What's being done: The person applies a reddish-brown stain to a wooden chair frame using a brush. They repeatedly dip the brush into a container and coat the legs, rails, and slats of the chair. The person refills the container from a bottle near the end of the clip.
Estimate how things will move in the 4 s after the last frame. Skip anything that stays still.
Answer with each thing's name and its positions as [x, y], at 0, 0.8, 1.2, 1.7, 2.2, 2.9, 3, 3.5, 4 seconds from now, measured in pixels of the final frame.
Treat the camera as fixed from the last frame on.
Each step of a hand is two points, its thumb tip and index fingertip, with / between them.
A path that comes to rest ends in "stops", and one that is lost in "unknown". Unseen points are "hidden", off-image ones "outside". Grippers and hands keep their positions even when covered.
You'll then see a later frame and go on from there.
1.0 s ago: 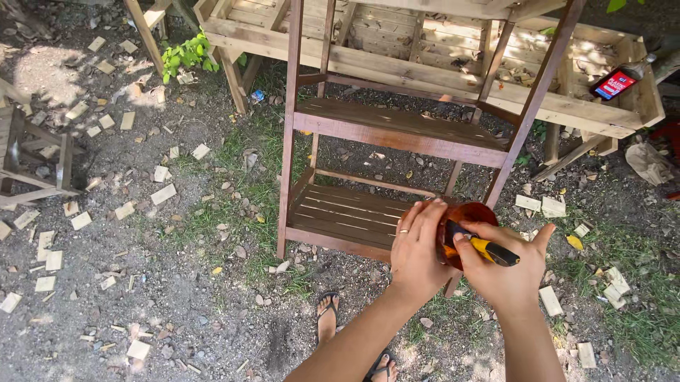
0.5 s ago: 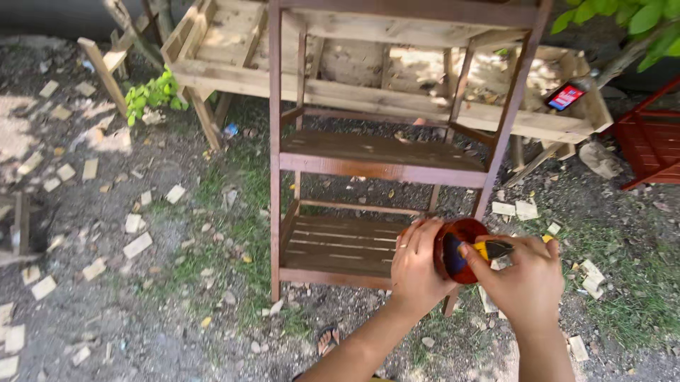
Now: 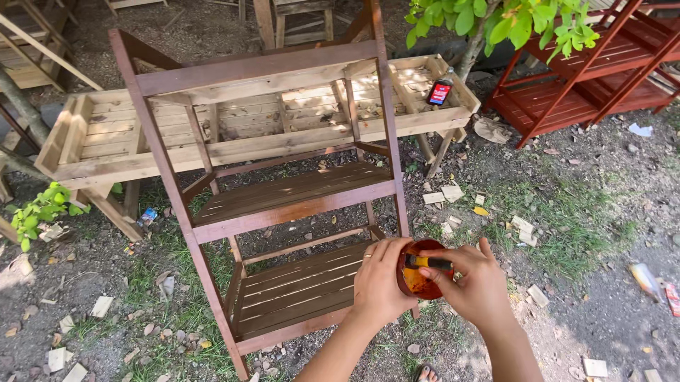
round red stain container: [423, 270] [487, 207] [460, 172] [433, 121] [394, 113] [383, 113] [383, 112] [375, 112] [380, 117]
yellow and black paintbrush: [423, 262] [498, 200] [467, 164] [437, 113] [396, 103] [386, 100] [386, 98] [380, 100] [385, 104]
glass varnish bottle with red label: [440, 91] [440, 91] [440, 91] [440, 91] [440, 91] [441, 113] [441, 115] [424, 102] [417, 98]
small silver bottle cap: [450, 69] [450, 69] [450, 69] [450, 69] [450, 69] [456, 98] [455, 101] [439, 90] [433, 81]
left hand: [417, 301]/[408, 242] [515, 227]/[474, 191] [486, 181]/[448, 156] [457, 124]/[418, 106] [406, 113]/[381, 102] [394, 114]/[372, 107] [394, 111]/[370, 105] [385, 113]/[366, 103] [390, 117]/[367, 111]
right hand: [421, 273]/[428, 257] [608, 178]/[588, 166] [539, 150]/[543, 140] [481, 94]/[477, 92] [429, 93]/[426, 98] [439, 114]/[450, 102] [438, 118]/[449, 108] [422, 104]/[434, 94] [415, 99]/[423, 92]

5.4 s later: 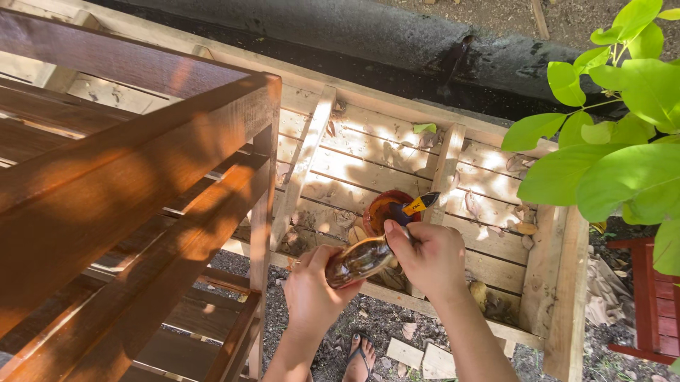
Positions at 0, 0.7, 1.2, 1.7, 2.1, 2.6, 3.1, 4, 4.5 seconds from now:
glass varnish bottle with red label: [359, 261] [362, 255] [363, 251] [347, 251] [345, 253] [345, 252] [351, 246] [352, 245] [363, 239]
small silver bottle cap: hidden [398, 234] [426, 224] [439, 231] [438, 236] [440, 238] [433, 233] [430, 234] hidden
left hand: [359, 279]/[341, 253] [357, 275]/[341, 247] [352, 274]/[338, 251] [333, 277]/[322, 255] [327, 285]/[314, 258] [326, 285]/[314, 258] [337, 277]/[325, 253] [340, 274]/[326, 248] [357, 273]/[335, 245]
right hand: [388, 226]/[405, 251] [388, 239]/[387, 195] [425, 233]/[421, 210] [432, 244]/[440, 220] [431, 249]/[439, 225] [431, 251]/[440, 228] [426, 244]/[432, 222] [424, 242]/[430, 224] [408, 230]/[403, 219]

